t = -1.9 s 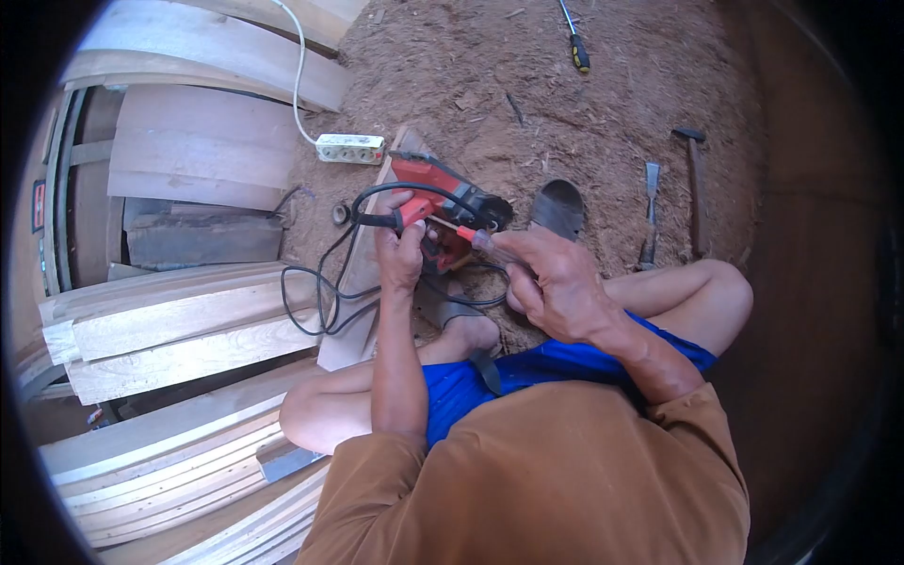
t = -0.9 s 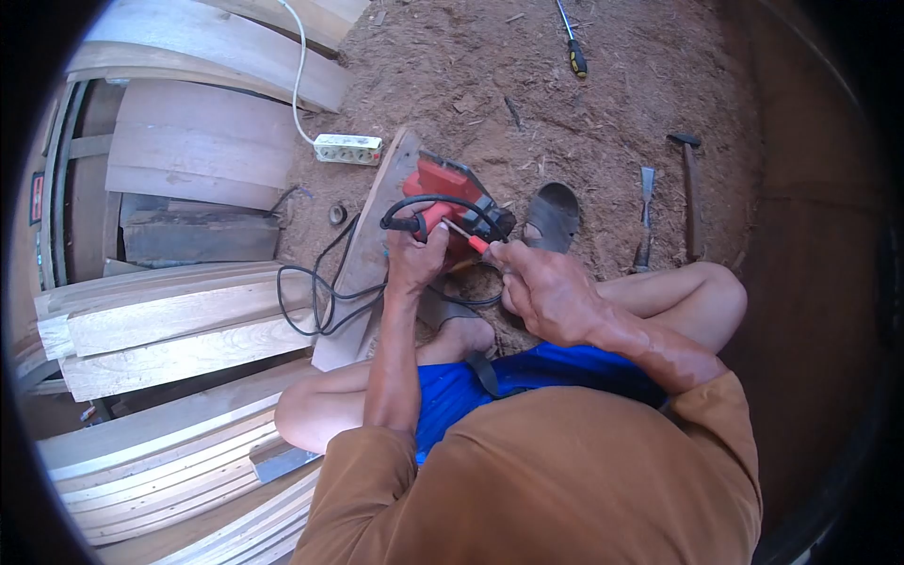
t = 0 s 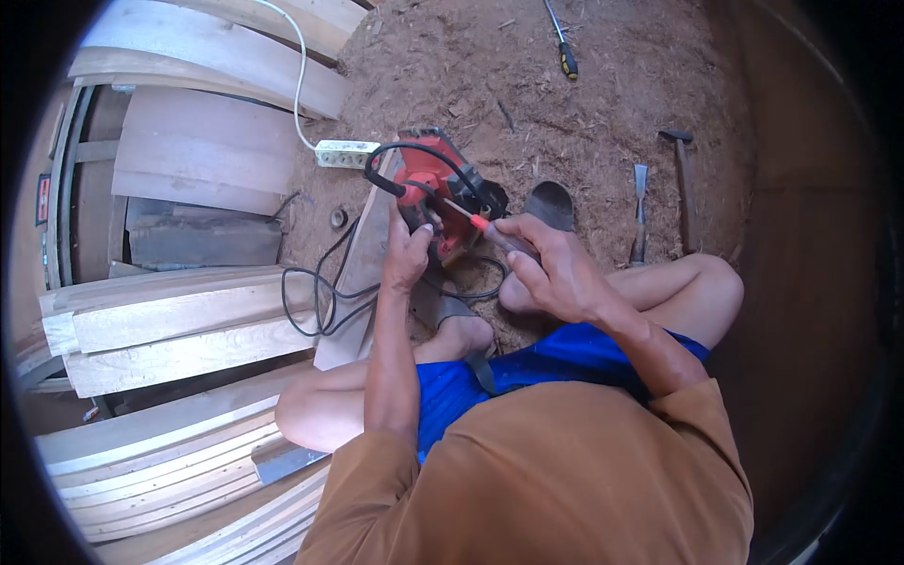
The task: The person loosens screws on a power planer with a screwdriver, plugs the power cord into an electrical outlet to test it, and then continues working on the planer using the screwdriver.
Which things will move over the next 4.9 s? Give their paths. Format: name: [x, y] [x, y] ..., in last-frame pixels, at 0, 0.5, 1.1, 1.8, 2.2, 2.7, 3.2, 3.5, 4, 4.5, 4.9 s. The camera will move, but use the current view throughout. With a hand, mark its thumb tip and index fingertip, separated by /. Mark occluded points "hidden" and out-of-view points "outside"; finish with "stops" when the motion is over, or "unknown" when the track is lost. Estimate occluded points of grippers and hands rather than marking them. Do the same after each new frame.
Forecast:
red electric planer: [444, 195] [438, 193] [437, 191] [450, 188] [459, 188] [460, 185] [451, 186] [438, 186] stops
red and clear handled screwdriver: [483, 225] [453, 240] [454, 237] [464, 240] [474, 246] [475, 240] [475, 229] [470, 254] stops
left hand: [430, 230]/[412, 185] [427, 235]/[415, 192] [427, 235]/[409, 180] [434, 233]/[428, 191] [444, 222]/[433, 186] [444, 222]/[433, 186] [437, 206]/[430, 178] [390, 189]/[419, 181] stops
right hand: [516, 256]/[504, 228] [492, 272]/[473, 242] [496, 272]/[474, 247] [505, 274]/[480, 247] [510, 286]/[491, 256] [511, 267]/[497, 245] [512, 262]/[496, 235] [505, 281]/[489, 259] stops

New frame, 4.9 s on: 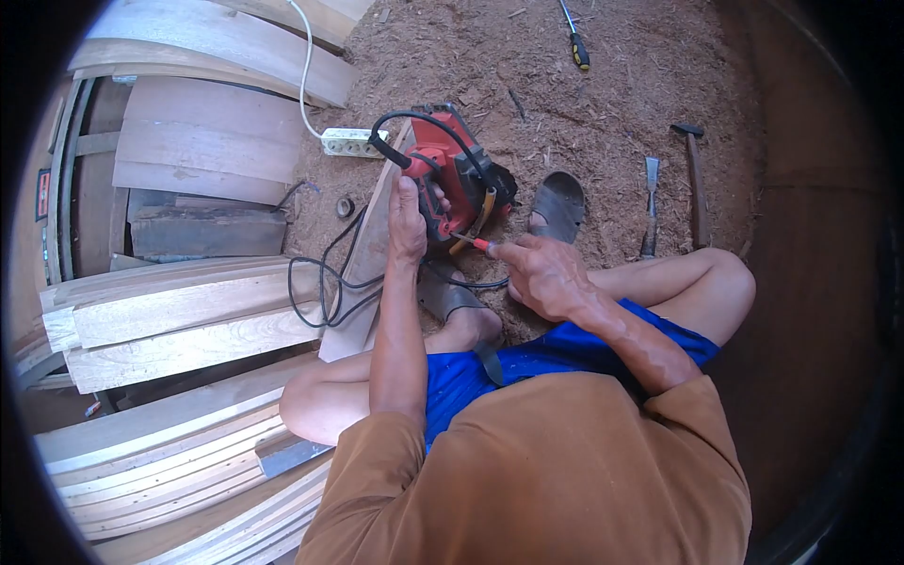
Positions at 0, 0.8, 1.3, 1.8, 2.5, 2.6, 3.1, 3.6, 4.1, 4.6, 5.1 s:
red electric planer: [451, 174] [450, 174] [451, 171] [455, 169] [456, 169] [457, 168] [503, 163] [554, 239] [538, 237] [531, 243] [599, 135]
red and clear handled screwdriver: [482, 244] [483, 245] [481, 251] [505, 234] [499, 231] [500, 240] [566, 217] [631, 197] stops
left hand: [399, 175]/[431, 166] [402, 176]/[428, 166] [404, 172]/[428, 159] [410, 167]/[430, 159] [415, 167]/[431, 163] [432, 169]/[431, 161] [496, 182]/[488, 147] [531, 250]/[539, 213] [521, 232]/[516, 194] [450, 225]/[446, 190] [321, 270]/[309, 261]
right hand: [517, 271]/[496, 249] [503, 251]/[502, 238] [497, 251]/[495, 249] [532, 251]/[521, 232] [530, 254]/[518, 237] [537, 254]/[520, 236] [631, 167]/[631, 132] [520, 176]/[516, 166] [520, 243]/[508, 206] [511, 235]/[510, 223] [605, 91]/[606, 99]

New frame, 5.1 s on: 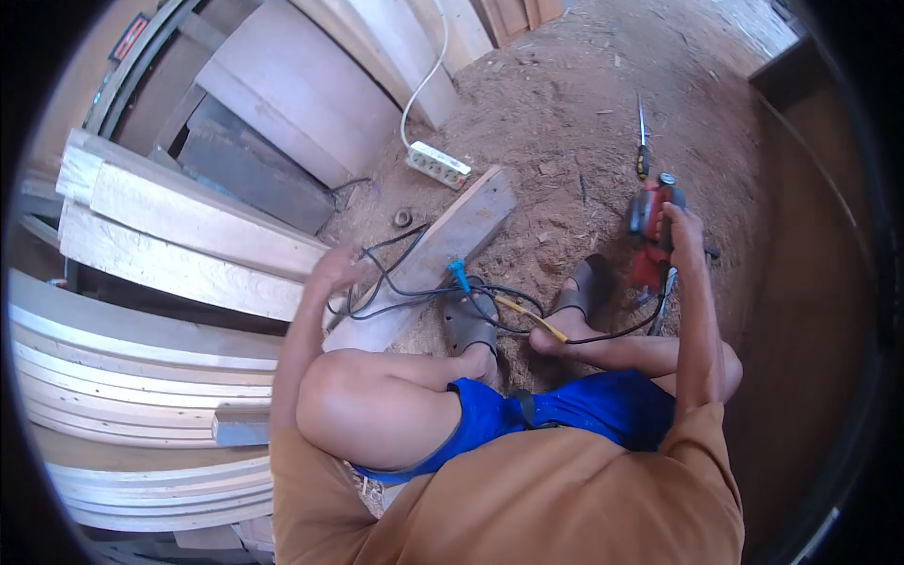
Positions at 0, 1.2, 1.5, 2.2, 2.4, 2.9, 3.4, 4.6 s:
white power strip: [438, 165] [438, 165] [438, 165] [438, 165] [439, 166] [434, 156] [422, 164] [432, 195]
black power cord with blue plug: [395, 282] [456, 256] [453, 241] [480, 215] [474, 208] [471, 227] [469, 235] [471, 242]
left hand: [369, 263]/[356, 250] [419, 173]/[397, 164] [401, 145]/[409, 127] [428, 178]/[411, 196] [438, 164]/[429, 187] [437, 152]/[432, 144] [388, 142]/[433, 150] [407, 175]/[432, 174]
right hand: [665, 201]/[662, 208] [523, 234]/[521, 238] [519, 238]/[519, 241] [625, 98]/[594, 83] [661, 91]/[625, 61] [518, 214]/[522, 196] [523, 212]/[522, 197] [529, 247]/[530, 233]

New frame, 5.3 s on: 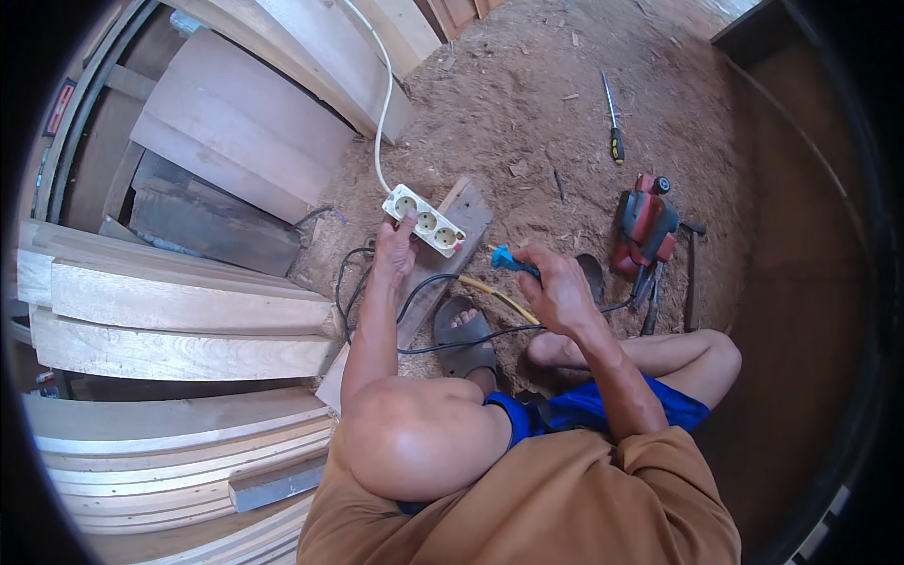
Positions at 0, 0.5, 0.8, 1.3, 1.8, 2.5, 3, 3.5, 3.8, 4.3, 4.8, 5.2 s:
red electric planer: [644, 227] [644, 227] [644, 227] [644, 227] [644, 227] [641, 227] [680, 195] [696, 201] [708, 209] [717, 215] stops
black power cord with blue plug: [458, 278] [457, 278] [454, 279] [456, 279] [458, 280] [452, 298] stops
left hand: [412, 209]/[409, 198] [420, 216]/[412, 199] [420, 215]/[411, 199] [423, 211]/[412, 199] [418, 213]/[411, 201] [369, 226]/[365, 214] [271, 362]/[274, 273] [401, 377]/[409, 308] [404, 369]/[410, 301] [395, 369]/[404, 308] stops
right hand: [522, 274]/[521, 257] [469, 247]/[469, 238] [451, 232]/[450, 226] [433, 222]/[437, 219] [421, 221]/[427, 215] [653, 211]/[651, 215] [702, 142]/[690, 158] [722, 143]/[708, 157] [739, 158]/[723, 171] [748, 165]/[735, 175] stops

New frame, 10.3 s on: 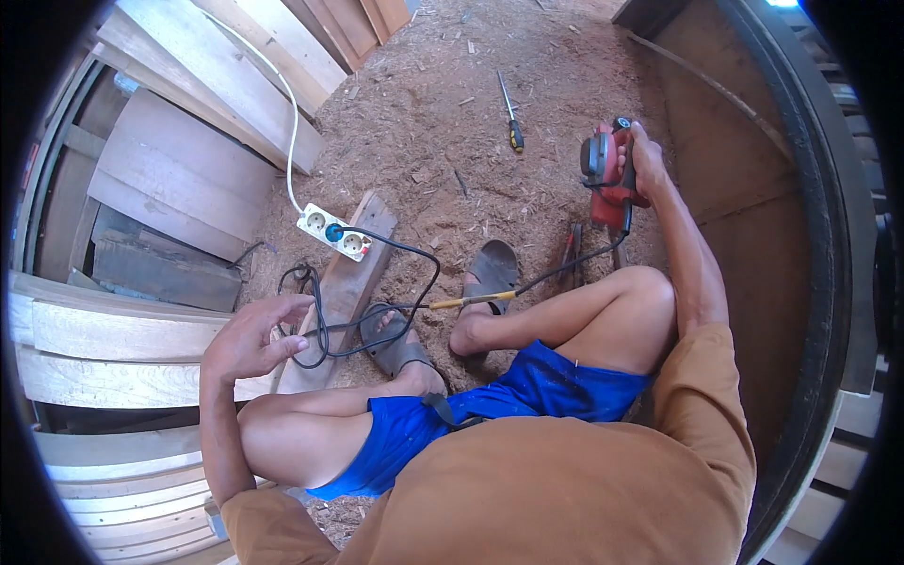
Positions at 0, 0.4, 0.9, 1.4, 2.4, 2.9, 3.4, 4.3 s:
red electric planer: [609, 175] [609, 177] [605, 181] [596, 188] [580, 193] [579, 190] [580, 185] [557, 199]
left hand: [305, 348]/[307, 299] [307, 348]/[307, 300] [308, 349]/[311, 300] [308, 355]/[314, 298] outside/[294, 454] outside/[447, 525] [418, 441]/[438, 391] [312, 326]/[304, 295]
right hand: [635, 124]/[619, 138] [630, 123]/[621, 141] [618, 127]/[611, 146] [599, 138]/[600, 155] [583, 152]/[585, 167] [577, 145]/[582, 164] [590, 133]/[588, 153] [556, 180]/[556, 178]

